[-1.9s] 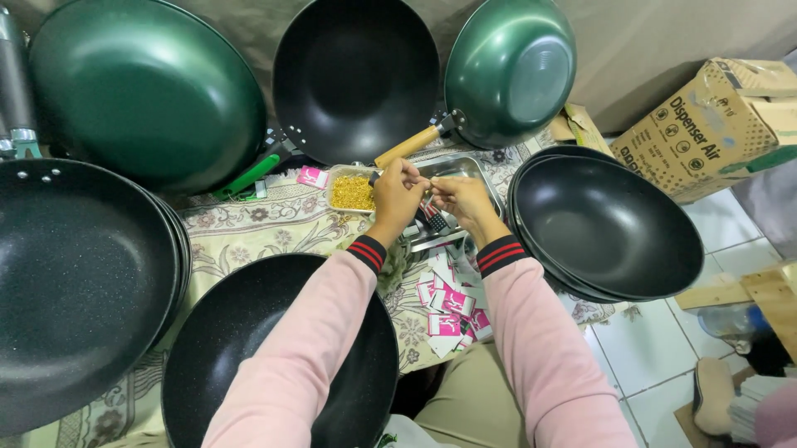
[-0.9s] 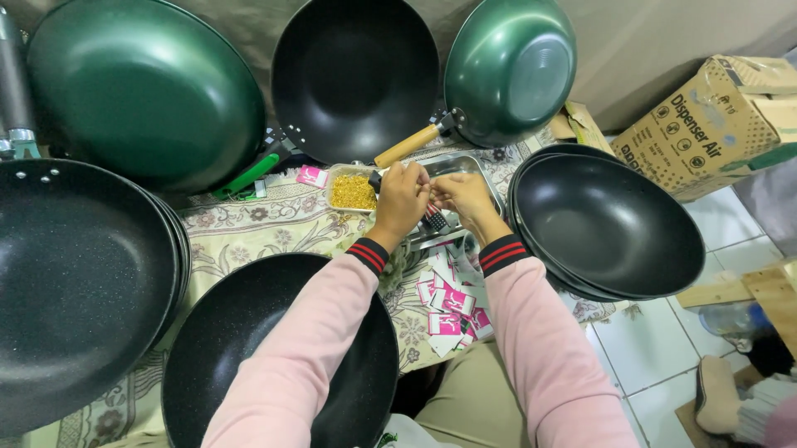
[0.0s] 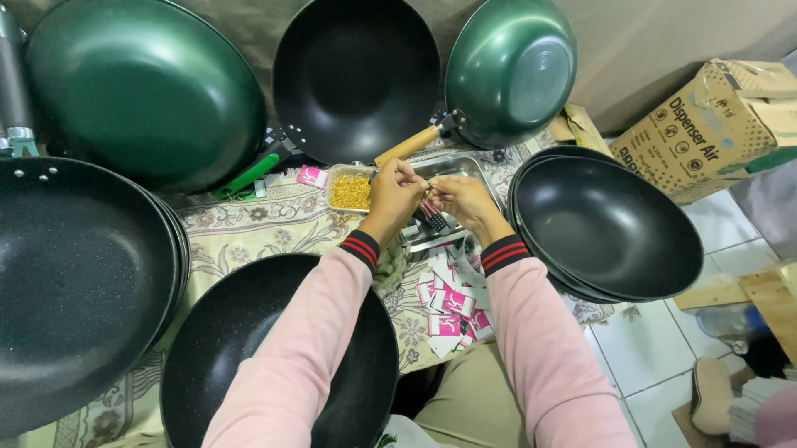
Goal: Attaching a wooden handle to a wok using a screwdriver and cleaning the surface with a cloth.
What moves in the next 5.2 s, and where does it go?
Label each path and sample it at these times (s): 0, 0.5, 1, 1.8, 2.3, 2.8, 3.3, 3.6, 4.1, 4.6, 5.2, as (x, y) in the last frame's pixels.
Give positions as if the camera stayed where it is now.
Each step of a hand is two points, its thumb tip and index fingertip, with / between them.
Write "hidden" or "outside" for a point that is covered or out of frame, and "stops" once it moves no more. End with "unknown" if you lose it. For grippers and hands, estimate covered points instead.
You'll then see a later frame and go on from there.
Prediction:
left hand: (426, 186)/(414, 176) (427, 186)/(430, 181) (428, 186)/(426, 185) (424, 186)/(422, 190) (428, 185)/(425, 187) (428, 184)/(425, 186) (430, 187)/(429, 181) (430, 188)/(428, 185) stops

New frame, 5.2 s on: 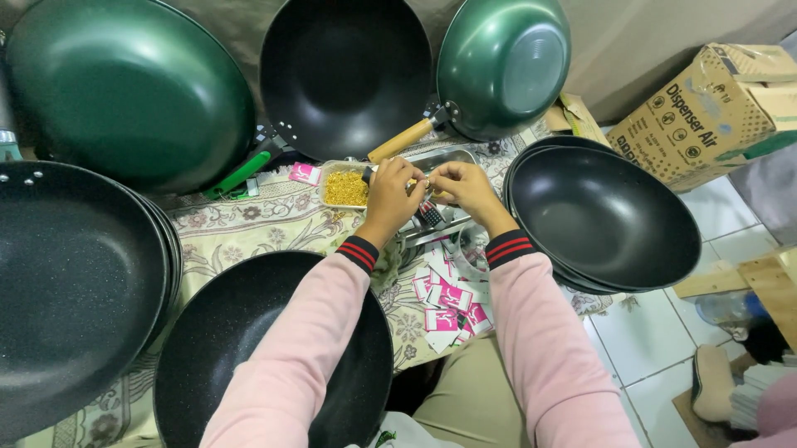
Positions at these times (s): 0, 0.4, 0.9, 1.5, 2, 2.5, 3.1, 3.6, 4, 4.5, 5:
black speckled wok with wooden handle: (274, 355) (274, 355) (274, 355) (274, 355) (273, 355) (274, 358) (284, 366) stops
stained pale green cloth: (386, 264) (386, 264) (386, 264) (386, 264) (386, 264) (386, 264) (369, 255) (365, 254) (384, 174) (324, 239) (336, 243)
left hand: (425, 183)/(421, 184) (424, 183)/(423, 184) (423, 182)/(423, 184) (423, 181)/(423, 183) (421, 178)/(418, 180) (411, 225)/(398, 199) (350, 259)/(328, 254) (344, 279)/(331, 247) (353, 287)/(341, 251) (354, 288)/(340, 258) (353, 288)/(341, 261)
right hand: (429, 181)/(429, 178) (427, 181)/(428, 177) (430, 182)/(429, 179) (428, 179)/(427, 178) (427, 181)/(427, 180) (438, 180)/(435, 175) (370, 266)/(368, 232) (379, 266)/(368, 249) (398, 183)/(389, 164) (330, 238)/(338, 226) (327, 246)/(338, 240)

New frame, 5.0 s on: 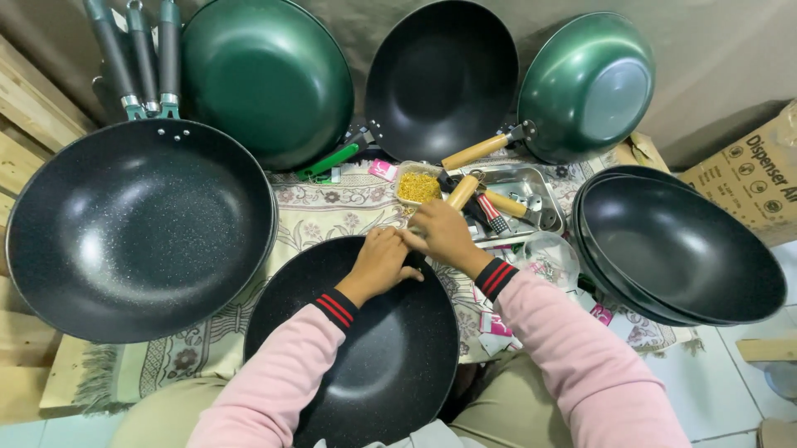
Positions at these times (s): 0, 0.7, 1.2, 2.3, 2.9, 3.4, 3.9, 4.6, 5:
black speckled wok with wooden handle: (351, 337) (352, 337) (366, 304) (380, 266) stops
stained pale green cloth: (412, 229) (435, 245) (463, 231) (464, 207) (416, 212) (344, 288) (369, 200) (419, 261) (360, 213)
left hand: (418, 276)/(409, 249) (424, 282)/(414, 254) (387, 255)/(379, 200) (335, 260)/(326, 218) (333, 256)/(320, 215) (323, 233)/(305, 209) (331, 233)/(309, 203) stops
right hand: (402, 232)/(411, 228) (446, 258)/(425, 236) (464, 215)/(455, 210) (465, 214)/(449, 199) (429, 235)/(412, 207) (322, 327)/(317, 293) (335, 232)/(353, 189) (421, 307)/(403, 272) (351, 261)/(342, 216)

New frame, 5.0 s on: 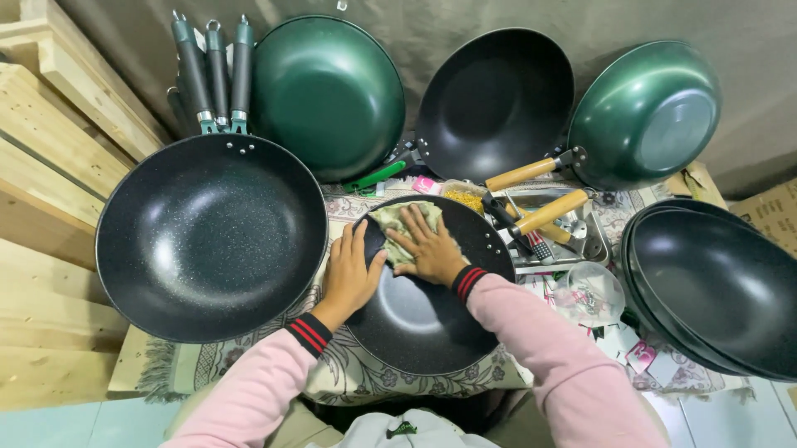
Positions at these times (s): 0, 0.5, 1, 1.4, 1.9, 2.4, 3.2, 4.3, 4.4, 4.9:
stained pale green cloth: (403, 229) (390, 321) (460, 257) (390, 260) (445, 324) (402, 212) (473, 309) (453, 271) (438, 227) (447, 275)
left hand: (383, 252)/(363, 221) (384, 252)/(363, 222) (384, 253)/(362, 222) (382, 251)/(361, 221) (381, 251)/(361, 221) (382, 250)/(362, 219) (385, 273)/(377, 238) (404, 267)/(379, 230) (404, 267)/(378, 229) (406, 268)/(371, 216)
right hand: (392, 276)/(385, 230) (408, 350)/(369, 319) (472, 247)/(473, 232) (398, 266)/(400, 259) (452, 330)/(449, 315) (419, 218)/(417, 202) (488, 299)/(473, 288) (464, 249)/(462, 248) (459, 223)/(446, 209) (358, 278)/(353, 248)

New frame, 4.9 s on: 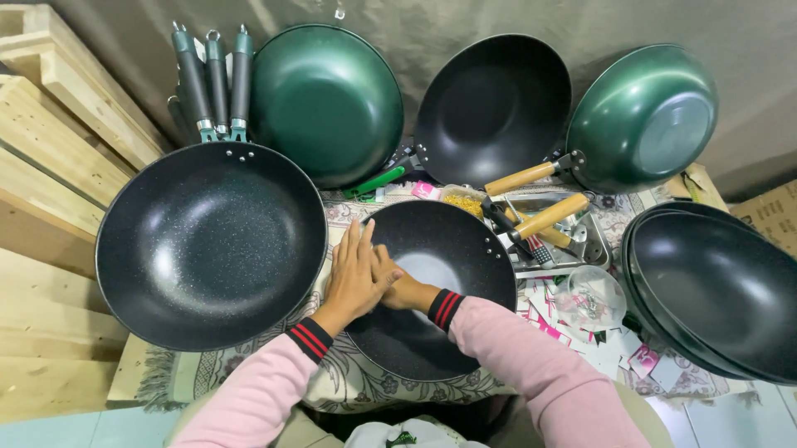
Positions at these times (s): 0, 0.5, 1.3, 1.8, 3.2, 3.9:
black speckled wok with wooden handle: (426, 289) (425, 290) (426, 290) (425, 289) (486, 292) (434, 286)
stained pale green cloth: (447, 280) (456, 330) (420, 352) (515, 234) (595, 176) (495, 123)
left hand: (405, 274)/(370, 222) (404, 272)/(375, 226) (404, 274)/(377, 234) (404, 275)/(374, 232) (477, 326)/(463, 264) (412, 260)/(418, 248)
right hand: (358, 284)/(353, 254) (466, 322)/(438, 313) (436, 361)/(423, 343) (523, 249)/(527, 219) (518, 146)/(552, 187) (447, 132)/(481, 104)

